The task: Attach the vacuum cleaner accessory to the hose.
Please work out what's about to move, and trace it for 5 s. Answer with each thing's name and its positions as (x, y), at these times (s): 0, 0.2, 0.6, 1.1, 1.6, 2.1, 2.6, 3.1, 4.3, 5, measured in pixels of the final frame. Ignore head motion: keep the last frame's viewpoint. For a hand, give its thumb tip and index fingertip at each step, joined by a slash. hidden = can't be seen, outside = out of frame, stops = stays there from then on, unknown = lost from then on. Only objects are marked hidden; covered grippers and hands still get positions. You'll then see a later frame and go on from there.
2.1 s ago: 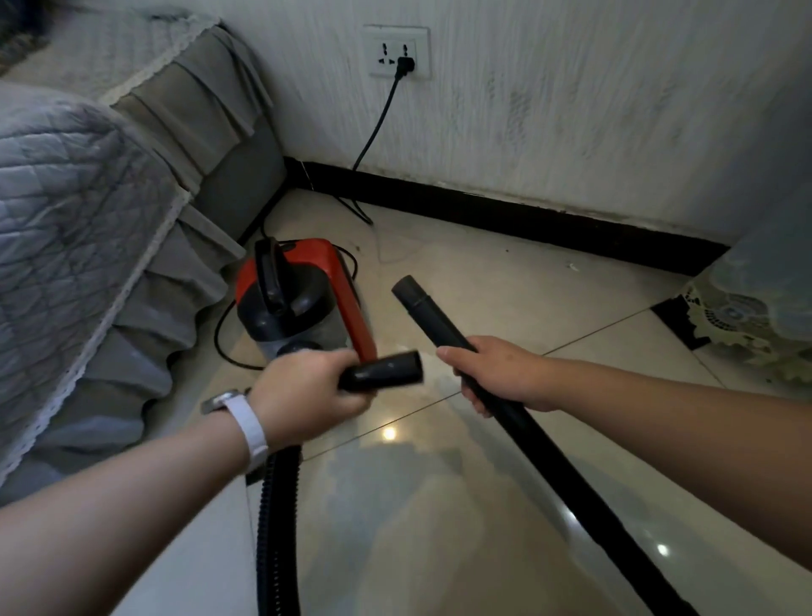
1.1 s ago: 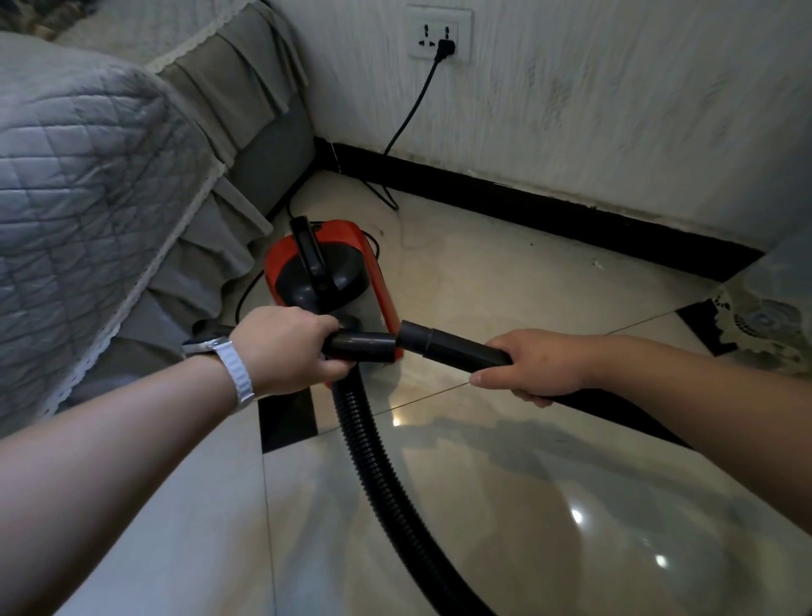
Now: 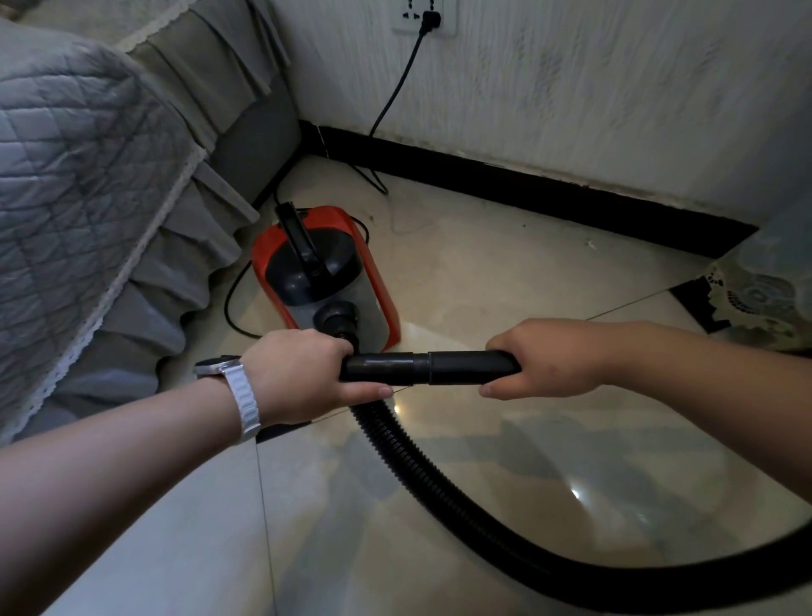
black crevice nozzle: (340, 368) (351, 383) (350, 383) (346, 358) (320, 309) (340, 255) (329, 213) (226, 159) (219, 150) (206, 161)
black vacuum hose with rigid tube: (565, 367) (574, 381) (574, 413) (564, 386) (544, 352) (525, 335) (504, 302) (399, 263) (368, 265) (365, 269)
left hand: (391, 389)/(340, 377) (408, 408)/(352, 394) (417, 417)/(361, 389) (410, 392)/(353, 367) (371, 334)/(319, 314) (316, 302)/(306, 267) (300, 259)/(296, 242) (327, 277)/(320, 257) (331, 263)/(327, 236) (306, 262)/(313, 260)
right hand: (479, 388)/(506, 380) (492, 405)/(518, 394) (496, 426)/(519, 420) (484, 399)/(509, 395) (462, 358)/(477, 346) (463, 330)/(481, 333) (444, 298)/(466, 305) (335, 247)/(362, 259) (317, 268)/(334, 258) (309, 266)/(336, 259)

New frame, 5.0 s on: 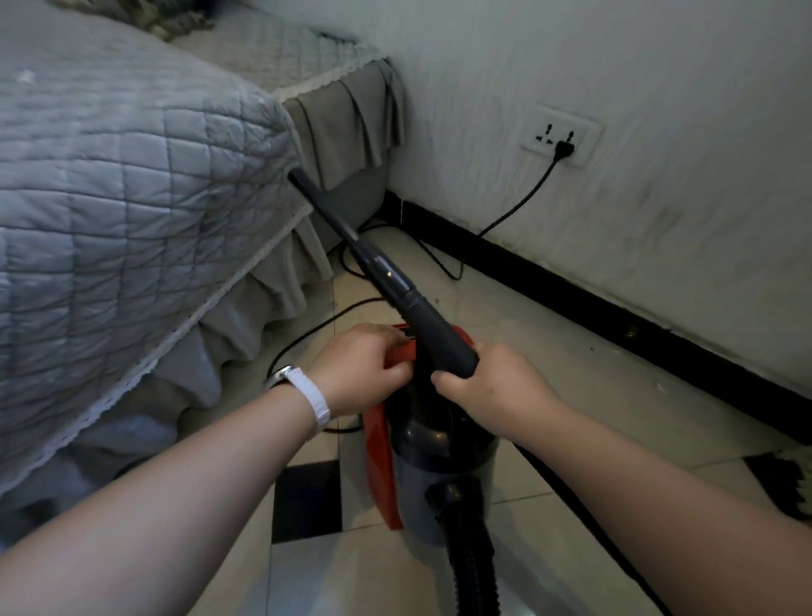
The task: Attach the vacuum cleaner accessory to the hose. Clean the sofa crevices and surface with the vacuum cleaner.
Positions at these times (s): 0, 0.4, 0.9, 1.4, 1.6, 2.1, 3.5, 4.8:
black crevice nozzle: (349, 238) (340, 219) outside hidden hidden outside (203, 4) outside
black vacuum hose with rigid tube: (488, 391) (522, 405) (811, 194) hidden hidden outside (338, 54) (300, 55)
left hand: (416, 363)/(413, 355) (500, 300)/(475, 331) outside unknown
right hand: (429, 374)/(451, 368) (482, 399)/(494, 379) outside unknown

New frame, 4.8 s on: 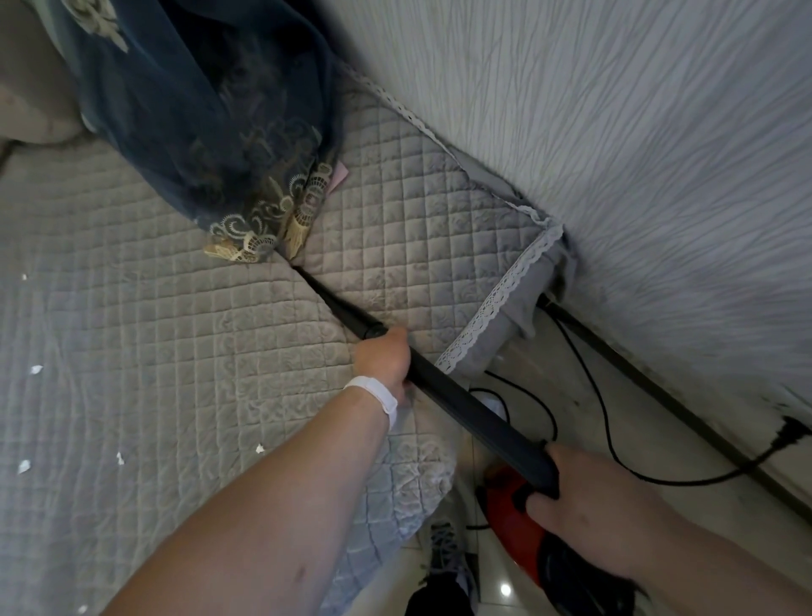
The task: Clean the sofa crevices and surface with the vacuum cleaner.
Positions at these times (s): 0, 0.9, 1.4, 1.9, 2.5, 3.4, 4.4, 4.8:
black crevice nozzle: (332, 301) (375, 336) (405, 537) hidden hidden hidden outside outside
black vacuum hose with rigid tube: (469, 413) (543, 460) outside outside hidden hidden outside outside
left hand: (404, 327)/(397, 340) (457, 360)/(450, 370) (556, 524)/(537, 511) outside unknown
right hand: (521, 495)/(536, 493) (621, 576)/(640, 579) outside unknown

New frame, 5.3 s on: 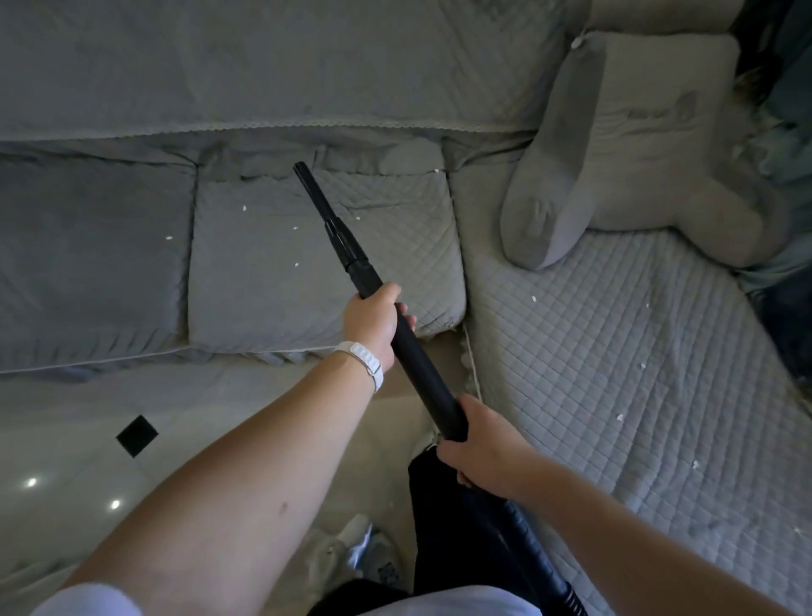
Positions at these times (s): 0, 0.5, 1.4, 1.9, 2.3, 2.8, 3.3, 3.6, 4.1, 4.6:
black crevice nozzle: (329, 217) (435, 122) (450, 185) (463, 216) (470, 255) (475, 259) (475, 256) (474, 247) (470, 225) (467, 214)
black vacuum hose with rigid tube: (419, 363) (489, 243) (463, 264) (477, 289) (488, 336) (493, 334) (489, 330) (486, 320) (483, 296) (478, 284)
left hand: (398, 293)/(393, 297) (477, 197)/(474, 196) (466, 240)/(463, 242) (480, 266)/(477, 270) (492, 300)/(487, 305) (494, 308)/(490, 313) (491, 304)/(485, 309) (488, 295)/(482, 300) (481, 271)/(478, 276) (479, 259)/(474, 263)
right hand: (440, 448)/(441, 421) (503, 302)/(502, 291) (462, 294)/(467, 294) (474, 315)/(478, 312) (489, 380)/(502, 375) (490, 362)/(497, 358) (488, 359)/(493, 356) (485, 348)/(490, 346) (482, 321)/(485, 321) (479, 310)/(482, 309)

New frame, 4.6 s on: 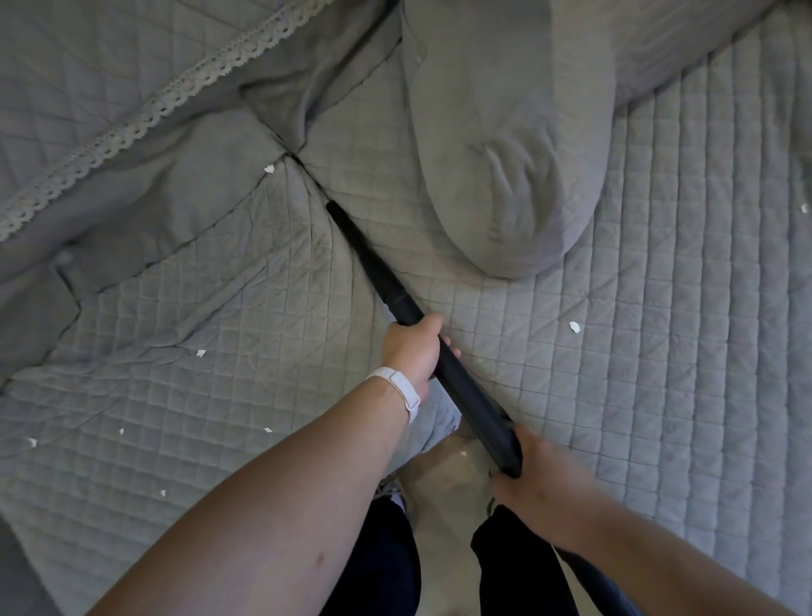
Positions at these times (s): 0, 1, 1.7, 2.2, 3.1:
black crevice nozzle: (364, 253) (305, 215) (180, 264) outside outside
black vacuum hose with rigid tube: (463, 387) (415, 344) (371, 400) (270, 577) outside
left hand: (437, 319)/(433, 325) (388, 282)/(388, 289) (317, 325)/(314, 330) (159, 502)/(162, 504) outside
right hand: (496, 476)/(499, 458) (445, 416)/(450, 404) (427, 486)/(433, 466) outside/(382, 614) outside

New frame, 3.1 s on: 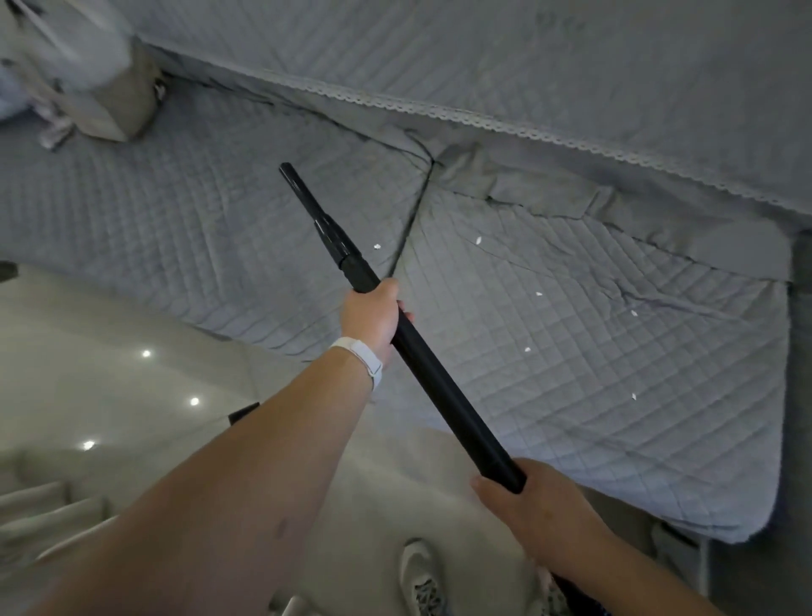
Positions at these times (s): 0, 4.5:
black crevice nozzle: (318, 216) (383, 293)
black vacuum hose with rigid tube: (434, 378) (347, 433)
left hand: (395, 288)/(392, 290) (376, 353)/(375, 352)
right hand: (473, 475)/(489, 496) (283, 548)/(334, 539)

